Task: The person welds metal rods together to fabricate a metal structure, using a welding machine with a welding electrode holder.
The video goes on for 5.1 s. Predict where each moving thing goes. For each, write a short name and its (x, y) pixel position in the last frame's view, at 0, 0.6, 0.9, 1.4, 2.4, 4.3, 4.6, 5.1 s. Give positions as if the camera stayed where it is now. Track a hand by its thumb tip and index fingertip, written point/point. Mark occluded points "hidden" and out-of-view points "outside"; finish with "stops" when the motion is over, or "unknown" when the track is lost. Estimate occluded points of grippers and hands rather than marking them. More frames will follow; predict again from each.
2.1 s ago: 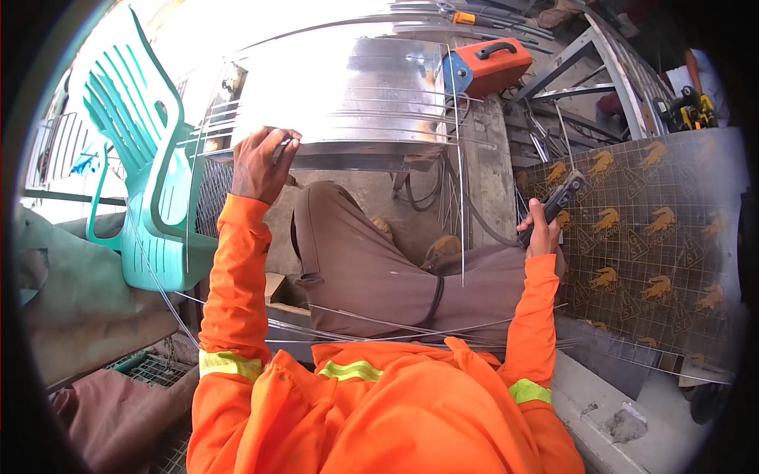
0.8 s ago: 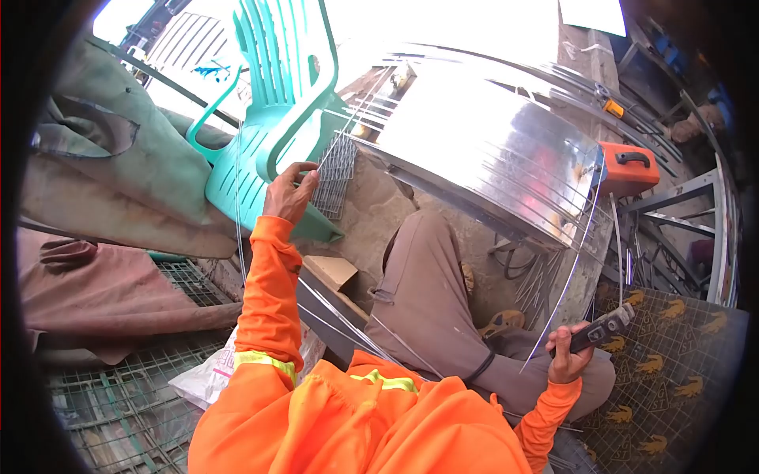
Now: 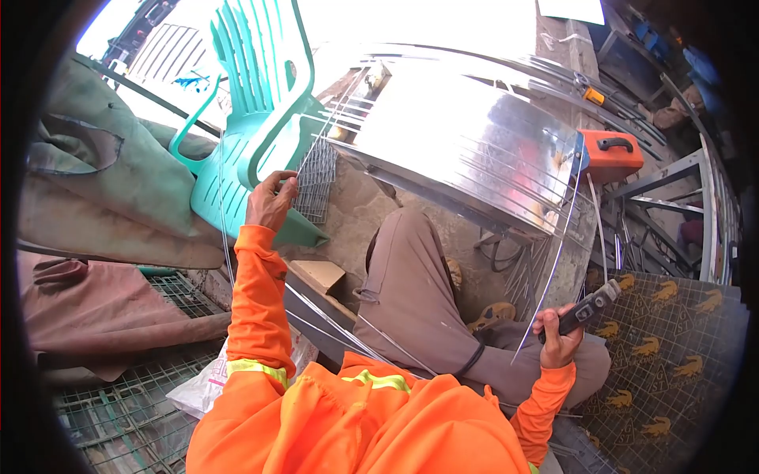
black welding electrode holder: (585, 310) (611, 311) (615, 315) (636, 319) (687, 274) hidden (696, 376) (631, 343)
thin metal rod: (331, 117) (314, 142) stops
left hand: (294, 179)/(295, 177) (367, 206)/(360, 194) (509, 329)/(507, 328) (395, 277)/(394, 271) (421, 312)/(413, 307) (410, 312)/(409, 303) (291, 284)/(301, 275) (219, 257)/(225, 251)
right hand: (551, 313)/(561, 311) (584, 305)/(585, 311) (590, 308)/(589, 314) (614, 319)/(622, 315) (677, 266)/(686, 264) unknown

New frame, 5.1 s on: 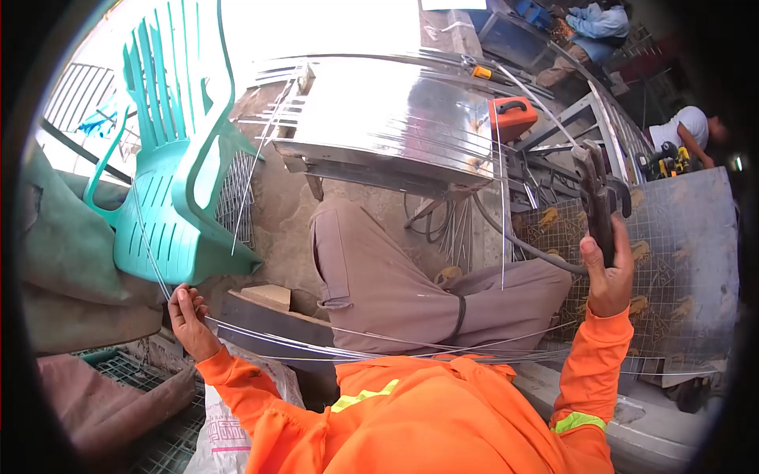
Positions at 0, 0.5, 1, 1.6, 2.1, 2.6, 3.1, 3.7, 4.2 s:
black welding electrode holder: (598, 207) (620, 235) (601, 248) (590, 240) (591, 237) (590, 251) (576, 342) (584, 343) (617, 357)
left hand: (179, 293)/(183, 286) (364, 259)/(351, 278) (349, 246)/(338, 258) (387, 220)/(373, 230) (378, 236)/(364, 251) (376, 239)/(359, 257) (373, 243)/(356, 261) (460, 256)/(447, 251) (497, 216)/(491, 222)
right hand: (588, 240)/(596, 217) (604, 244)/(606, 242) (589, 256)/(582, 262) (578, 243)/(572, 251) (580, 240)/(574, 246) (578, 252)/(574, 256) (551, 337)/(552, 327) (559, 343)/(552, 340) (607, 359)/(594, 355)

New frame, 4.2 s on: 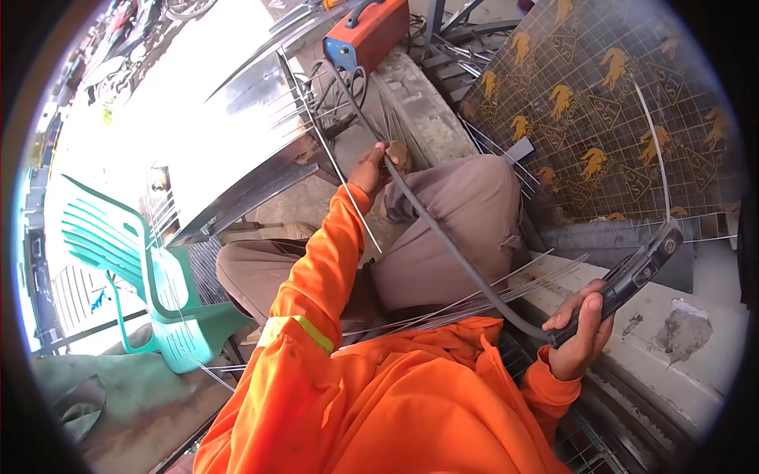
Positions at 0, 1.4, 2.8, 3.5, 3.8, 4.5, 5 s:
black welding electrode holder: (626, 281) (660, 283) (197, 280) (211, 284) (209, 279) stops
left hand: (379, 143)/(389, 148) (374, 239)/(369, 252) (164, 335)/(166, 332) (171, 312)/(183, 311) stops
right hand: (600, 295)/(583, 284) (661, 310)/(625, 278) (208, 311)/(216, 294) (219, 311)/(225, 289) (218, 306)/(223, 284) stops

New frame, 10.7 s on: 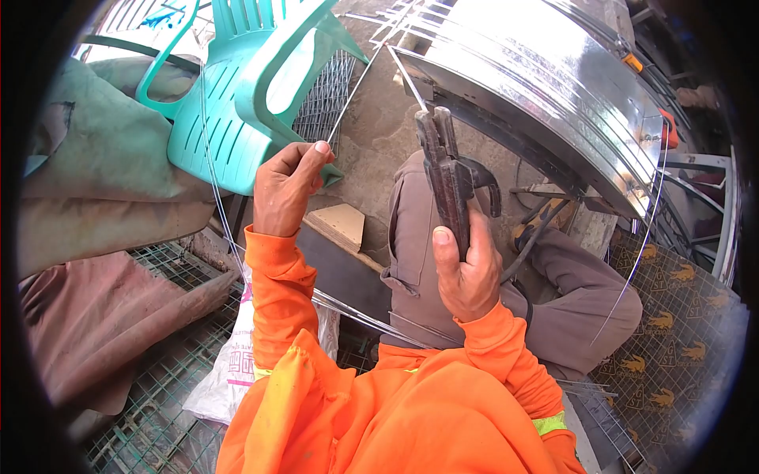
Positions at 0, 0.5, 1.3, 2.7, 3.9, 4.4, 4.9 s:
black welding electrode holder: (446, 181) (448, 181) (451, 182) (664, 308) (682, 343) (681, 279) (673, 280)
thin metal rod: (365, 70) (365, 71) (366, 70) (389, 47) (392, 52) (373, 68) (373, 68)

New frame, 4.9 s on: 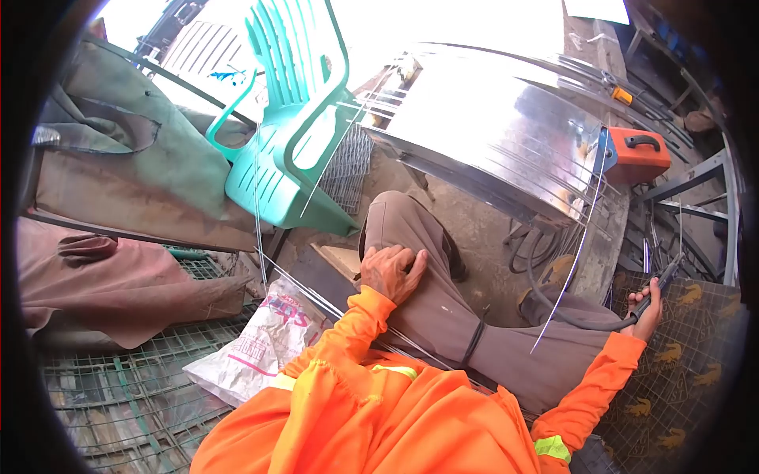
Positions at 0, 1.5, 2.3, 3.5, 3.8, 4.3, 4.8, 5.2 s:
black welding electrode holder: (655, 290) (652, 283) (652, 286) (651, 288) (645, 293) (633, 288) stops
thin metal rod: hidden hidden hidden (387, 314) (437, 352) (466, 380) (446, 358) (438, 342)
left hand: (424, 254)/(405, 269) (413, 253)/(397, 268) (414, 252)/(398, 268) (453, 361)/(451, 356) (432, 350)/(435, 344) (436, 369)/(445, 362) (448, 363)/(451, 360) (415, 343)/(424, 347)
right hand: (657, 279)/(654, 279) (657, 274)/(652, 280) (658, 277)/(654, 276) (655, 276)/(649, 279) (649, 275)/(645, 281) (641, 267)/(637, 271) stops

